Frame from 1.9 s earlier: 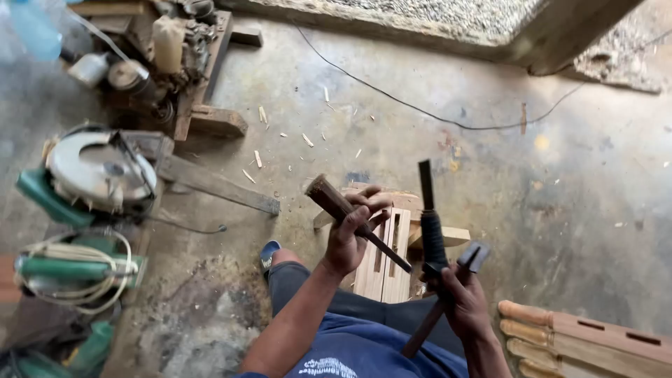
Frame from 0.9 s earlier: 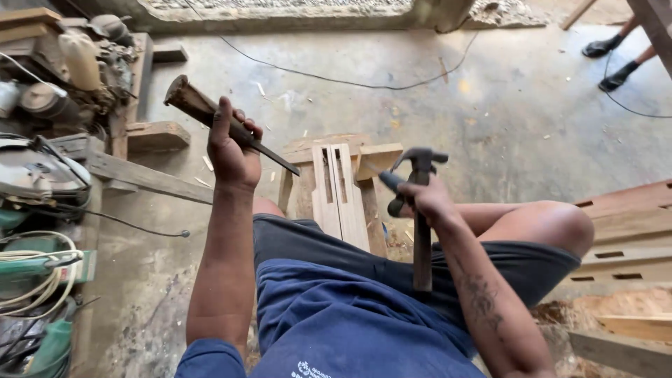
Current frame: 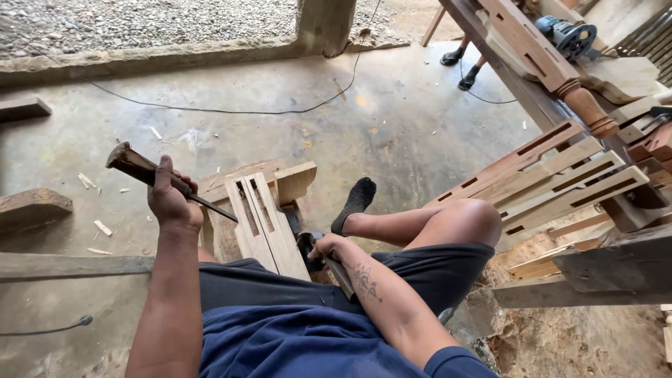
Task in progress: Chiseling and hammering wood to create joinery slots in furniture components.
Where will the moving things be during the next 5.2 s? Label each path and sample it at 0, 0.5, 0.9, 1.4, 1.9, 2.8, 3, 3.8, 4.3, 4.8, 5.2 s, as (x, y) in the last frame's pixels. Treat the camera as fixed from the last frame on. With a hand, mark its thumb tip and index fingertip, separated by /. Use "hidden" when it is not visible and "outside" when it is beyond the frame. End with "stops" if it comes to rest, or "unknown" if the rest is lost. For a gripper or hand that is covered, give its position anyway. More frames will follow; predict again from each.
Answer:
narrow chisel with brown wooden handle: (165, 181) (167, 172) (163, 172) (181, 158) (201, 132) (275, 162) (274, 161) (272, 159) (271, 159) (272, 159) (266, 151)
wide chisel with black wrapped handle: (299, 236) (319, 241) (294, 235) stops
claw hammer: (331, 260) (343, 246) (356, 201) (351, 114) (329, 115) (332, 121) (321, 118) (320, 118) (323, 120) (321, 121) (301, 109)
left hand: (164, 158)/(167, 172) (169, 150)/(170, 164) (165, 154)/(170, 166) (179, 150)/(192, 151) (212, 126)/(217, 133) (284, 157)/(278, 154) (284, 153)/(277, 151) (283, 153)/(274, 151) (284, 153)/(274, 150) (284, 153)/(274, 150) (269, 143)/(268, 149)
right hand: (314, 244)/(321, 245) (320, 243)/(328, 244) (328, 193)/(331, 195) (313, 120)/(327, 121) (309, 128)/(318, 123) (319, 123)/(330, 126) (308, 120)/(316, 118) stops

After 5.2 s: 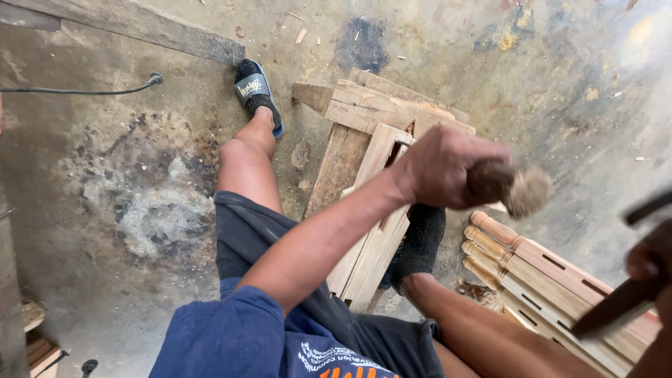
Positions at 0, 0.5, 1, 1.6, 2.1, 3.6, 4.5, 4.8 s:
narrow chisel with brown wooden handle: (488, 181) (457, 131) (453, 122) (444, 120) (429, 122) (428, 114) (468, 167) (462, 170)
claw hammer: (634, 238) (669, 232) (646, 228) outside (509, 184) (516, 180) outside outside
left hand: (508, 184)/(493, 178) (483, 151)/(484, 131) (474, 142)/(469, 132) (468, 140)/(453, 136) (479, 139)/(468, 126) (461, 139)/(452, 131) (501, 184)/(484, 174) (496, 184)/(480, 172)

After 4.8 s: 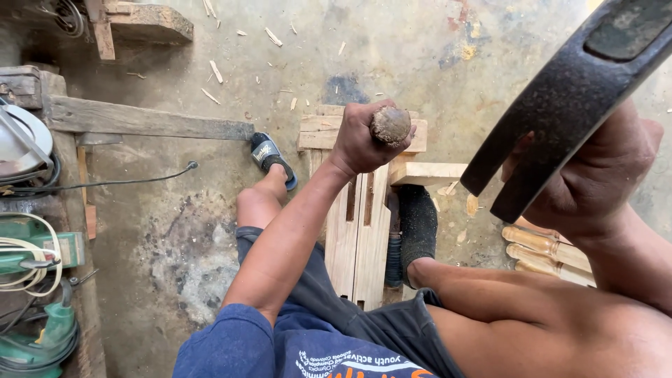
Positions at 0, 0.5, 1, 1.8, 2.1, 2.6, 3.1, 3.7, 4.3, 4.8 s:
narrow chisel with brown wooden handle: (385, 129) (389, 153) (384, 141) (371, 106) (358, 103) (379, 59) (410, 84) (397, 109) stops
wide chisel with black wrapped handle: (394, 252) (394, 252) (394, 252) (394, 252) (394, 252) (394, 252) (394, 252) (394, 252) (394, 235) (403, 265)
claw hammer: (567, 110) (573, 158) (522, 122) (502, 95) (435, 93) (501, 76) (558, 67) (562, 97) (671, 238) hidden
left hand: (415, 130)/(400, 127) (421, 153)/(408, 157) (407, 133)/(396, 138) (395, 115)/(387, 101) (385, 112)/(375, 107) (427, 62)/(404, 50) (423, 94)/(414, 58) (415, 102)/(394, 46) (385, 274)/(401, 248) (398, 269)/(409, 265)
right hand: (524, 132)/(539, 113) (558, 125)/(562, 121) (504, 118)/(530, 121) (420, 134)/(436, 129) (422, 119)/(440, 116) (479, 94)/(483, 97) (541, 90)/(521, 102) (556, 100)/(539, 110) outside unknown

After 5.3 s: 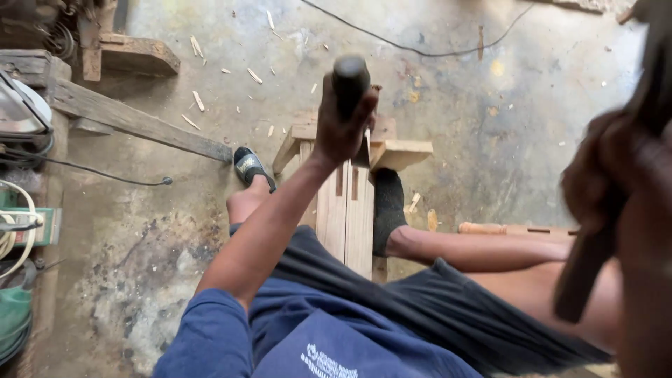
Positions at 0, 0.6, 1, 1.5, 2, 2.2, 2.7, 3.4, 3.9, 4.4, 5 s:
wide chisel with black wrapped handle: (354, 105) (355, 87) (360, 95) (362, 95) (363, 99) (365, 100) (363, 105) (355, 123) (356, 127) (355, 129) (364, 127)
claw hammer: hidden (452, 224) (439, 217) (436, 213) (434, 211) (436, 210) (435, 198) (393, 141) (444, 127) (490, 138) (457, 113)
left hand: (375, 101)/(358, 80) (376, 79)/(370, 76) (382, 89)/(379, 89) (387, 95)/(382, 97) (390, 100)/(382, 103) (391, 103)/(382, 105) (390, 111)/(380, 106) (378, 134)/(372, 126) (375, 139)/(371, 131) (369, 137)/(364, 133) (384, 133)/(379, 126)

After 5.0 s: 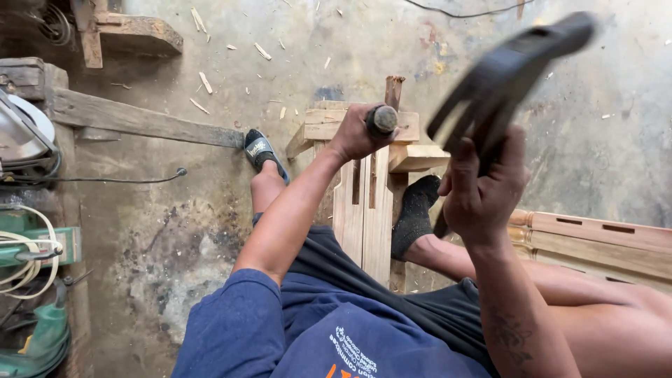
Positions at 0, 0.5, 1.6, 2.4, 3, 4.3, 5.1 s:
wide chisel with black wrapped handle: (378, 125) (372, 123) (378, 129) (368, 136) (374, 140) (380, 142) (394, 155)
claw hammer: (491, 121) (495, 132) (449, 217) (429, 166) (428, 160) (450, 218) (456, 205)
left hand: (400, 130)/(395, 122) (394, 129)/(384, 125) (400, 136)/(394, 129) (397, 146)/(390, 137) (395, 146)/(389, 136) (403, 150)/(397, 139) (412, 166)/(408, 154)
right hand: (446, 143)/(454, 144) (436, 152)/(450, 147) (435, 216)/(433, 221) (416, 183)/(425, 186) (420, 186)/(434, 180) (435, 221)/(436, 233) (440, 211)/(437, 214)

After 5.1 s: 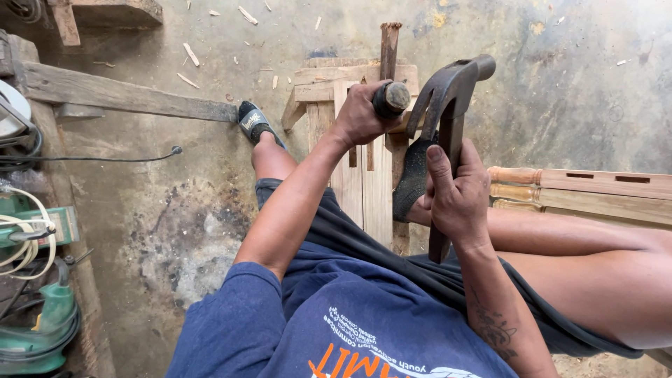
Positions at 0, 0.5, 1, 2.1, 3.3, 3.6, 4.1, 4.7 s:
wide chisel with black wrapped handle: (384, 104) (385, 103) (373, 103) (357, 112) (363, 85) (366, 91) (350, 93) (344, 80)
claw hammer: (449, 142) (447, 143) (428, 130) (397, 128) (446, 127) (468, 102) (407, 106) (401, 115)
left hand: (404, 114)/(399, 101) (402, 114)/(400, 102) (397, 114)/(395, 100) (378, 118)/(375, 96) (388, 90)/(377, 85) (387, 94)/(378, 87) (378, 94)/(370, 86) (373, 92)/(368, 87)
right hand: (432, 149)/(430, 155) (429, 148)/(430, 158) (405, 150)/(417, 151) (390, 147)/(408, 146) (431, 135)/(429, 146) (443, 120)/(439, 113) (414, 130)/(425, 120) (391, 132)/(402, 145)

